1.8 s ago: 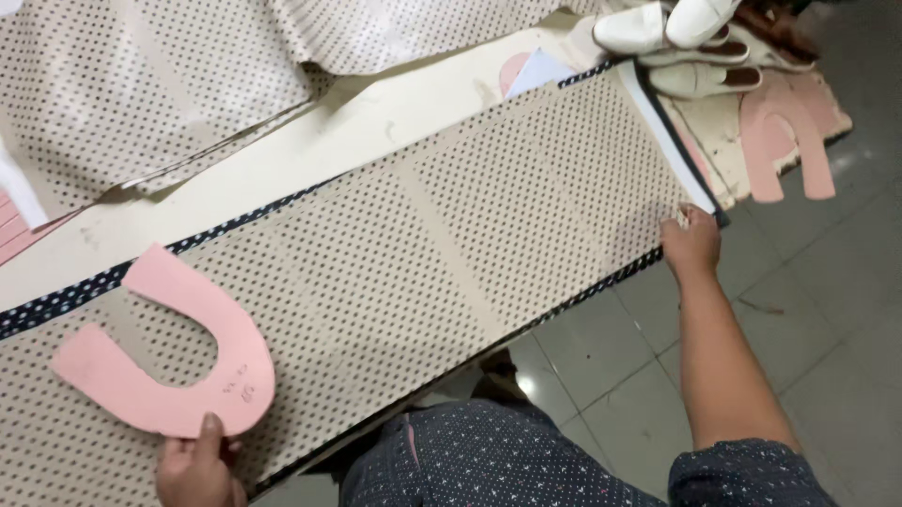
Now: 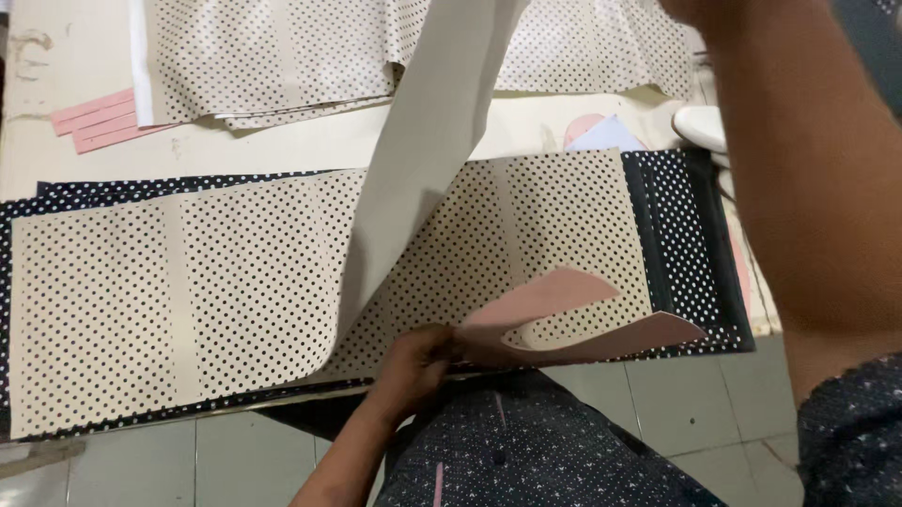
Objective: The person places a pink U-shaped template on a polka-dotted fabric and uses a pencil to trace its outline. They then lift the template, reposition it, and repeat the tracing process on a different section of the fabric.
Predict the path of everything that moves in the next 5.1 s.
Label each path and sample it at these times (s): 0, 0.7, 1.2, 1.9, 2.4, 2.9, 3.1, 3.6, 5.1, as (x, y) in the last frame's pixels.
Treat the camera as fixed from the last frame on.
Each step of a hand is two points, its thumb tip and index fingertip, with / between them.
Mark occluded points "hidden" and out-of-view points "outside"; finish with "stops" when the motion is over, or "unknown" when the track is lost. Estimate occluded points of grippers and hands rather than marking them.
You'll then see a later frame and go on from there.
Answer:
pink U-shaped template: (521, 321) (497, 313) (480, 308) stops
long beige polka-dot sheet: (374, 239) (480, 249) (428, 210) outside (435, 23) (436, 17) (440, 22) (422, 10) (423, 6)
left hand: (451, 353)/(457, 348) (191, 401)/(223, 356) (66, 250)/(51, 241) (119, 61)/(86, 65) (206, 101)/(172, 114) (127, 65)/(79, 50) (124, 55)/(111, 48) (278, 122)/(247, 110) (374, 83)/(371, 85)
right hand: outside (692, 27)/(690, 24) (683, 31)/(685, 23) (658, 37)/(677, 20) (583, 111)/(598, 73) (544, 126)/(567, 79) (463, 128)/(459, 78) (411, 87)/(414, 79) (477, 142)/(467, 149)

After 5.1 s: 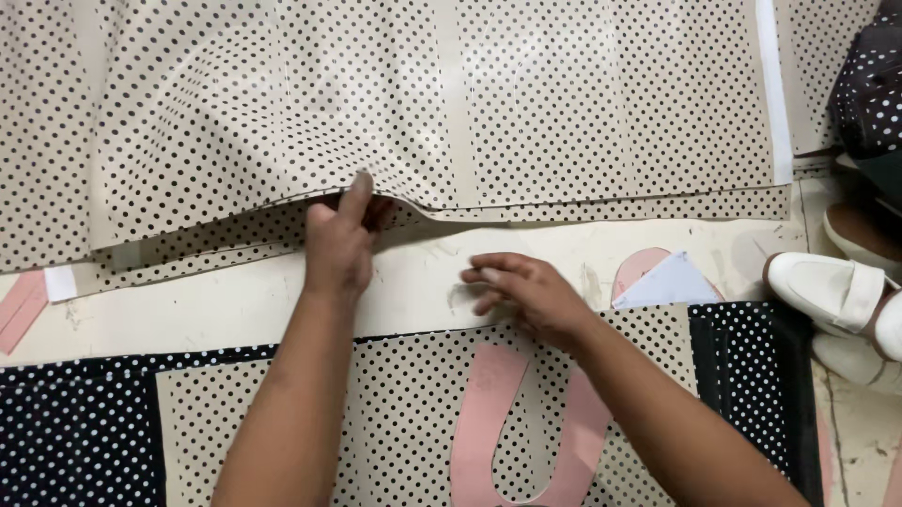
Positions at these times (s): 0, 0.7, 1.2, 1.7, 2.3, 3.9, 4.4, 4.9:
pink U-shaped template: (476, 444) (476, 444) (476, 444) (485, 434) (502, 432) (844, 441) (833, 390) (833, 390)
long beige polka-dot sheet: (423, 99) (486, 97) (467, 97) (449, 154) stops
short beige polka-dot sheet: (423, 430) (423, 430) (423, 430) (423, 430) (436, 395) hidden (385, 377) (407, 389)
left hand: (354, 185)/(350, 178) (200, 201)/(211, 187) (25, 234)/outside (298, 437)/(265, 412) (217, 506)/(193, 497) unknown
right hand: (495, 266)/(480, 257) (724, 168)/(736, 160) (719, 166)/(716, 172) (581, 428)/(628, 396) (570, 415)/(589, 390) (856, 492)/(854, 484) (880, 483)/(890, 498) outside

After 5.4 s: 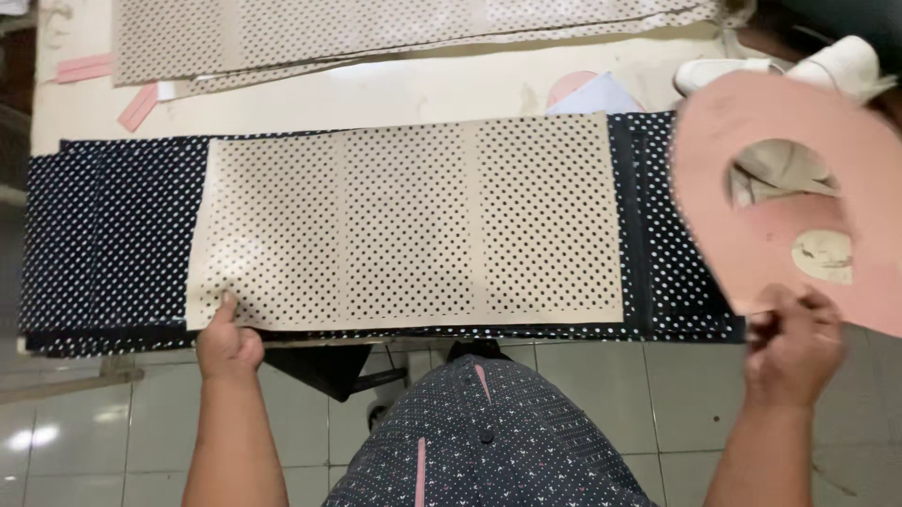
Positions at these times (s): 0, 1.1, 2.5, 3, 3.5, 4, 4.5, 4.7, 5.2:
pink U-shaped template marked 37: (775, 134) (411, 180) (337, 184) (320, 202) (299, 212) (301, 208) (291, 212) (257, 223) (307, 212)
short beige polka-dot sheet: (409, 225) (387, 231) stops
left hand: (229, 290)/(224, 280) (222, 290)/(210, 266) (268, 289)/(253, 252) (254, 291)/(254, 261) (252, 292)/(251, 266) (251, 291)/(254, 263) (253, 291)/(247, 259) (258, 290)/(252, 259) (264, 298)/(254, 261)
right hand: (780, 297)/(796, 294) (447, 283)/(461, 273) (396, 264)/(434, 239) (385, 287)/(403, 271) (371, 297)/(387, 282) (375, 289)/(390, 280) (329, 268)/(341, 257) (313, 285)/(339, 267) (378, 284)/(393, 282)

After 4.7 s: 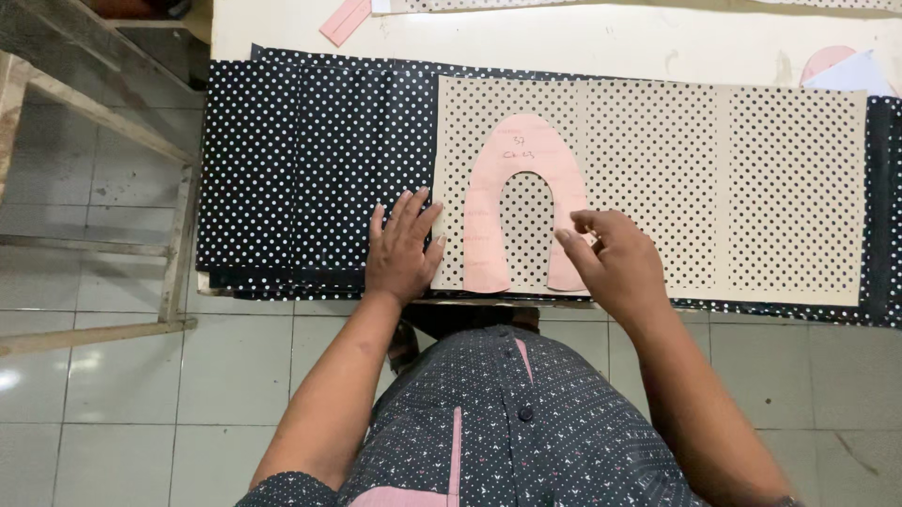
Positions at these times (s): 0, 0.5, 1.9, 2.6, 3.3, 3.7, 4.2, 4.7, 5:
pink U-shaped template marked 37: (524, 165) (513, 160) (508, 146) stops
left hand: (443, 241)/(436, 205) (451, 249)/(440, 208) (442, 257)/(442, 222) (442, 257)/(442, 224) (442, 258)/(441, 224) (442, 260)/(440, 226) (447, 261)/(438, 221) stops
right hand: (563, 240)/(579, 223) (574, 246)/(579, 246) (574, 252)/(575, 225) (577, 263)/(579, 233) (563, 273)/(572, 229) stops

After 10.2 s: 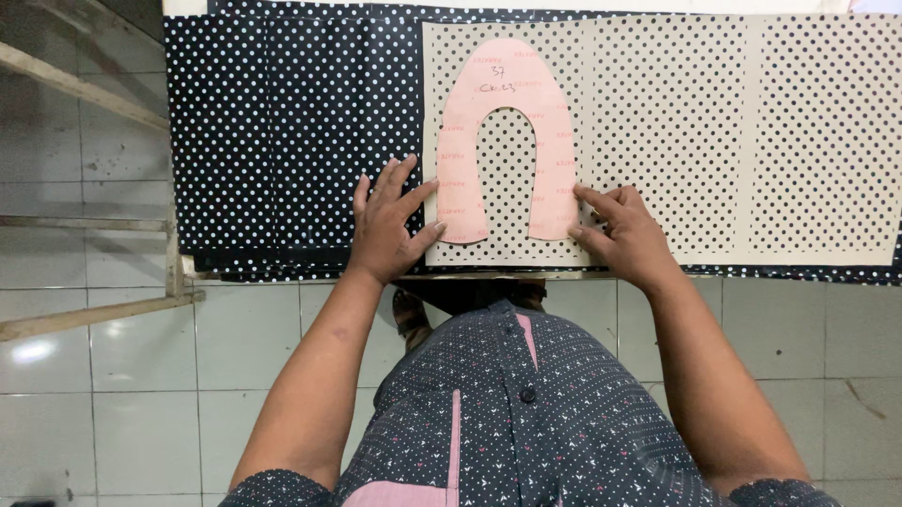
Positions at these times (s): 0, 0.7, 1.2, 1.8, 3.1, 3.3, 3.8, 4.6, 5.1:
left hand: (443, 228)/(434, 188) (443, 227)/(429, 182) (443, 226)/(432, 186) (443, 227)/(434, 187) (444, 230)/(435, 189) (444, 230)/(435, 189) (444, 229)/(435, 189) (443, 228)/(434, 187) (548, 211)/(489, 151)
right hand: (573, 233)/(578, 191) (573, 233)/(578, 191) (591, 231)/(595, 184) (572, 231)/(581, 191) stops

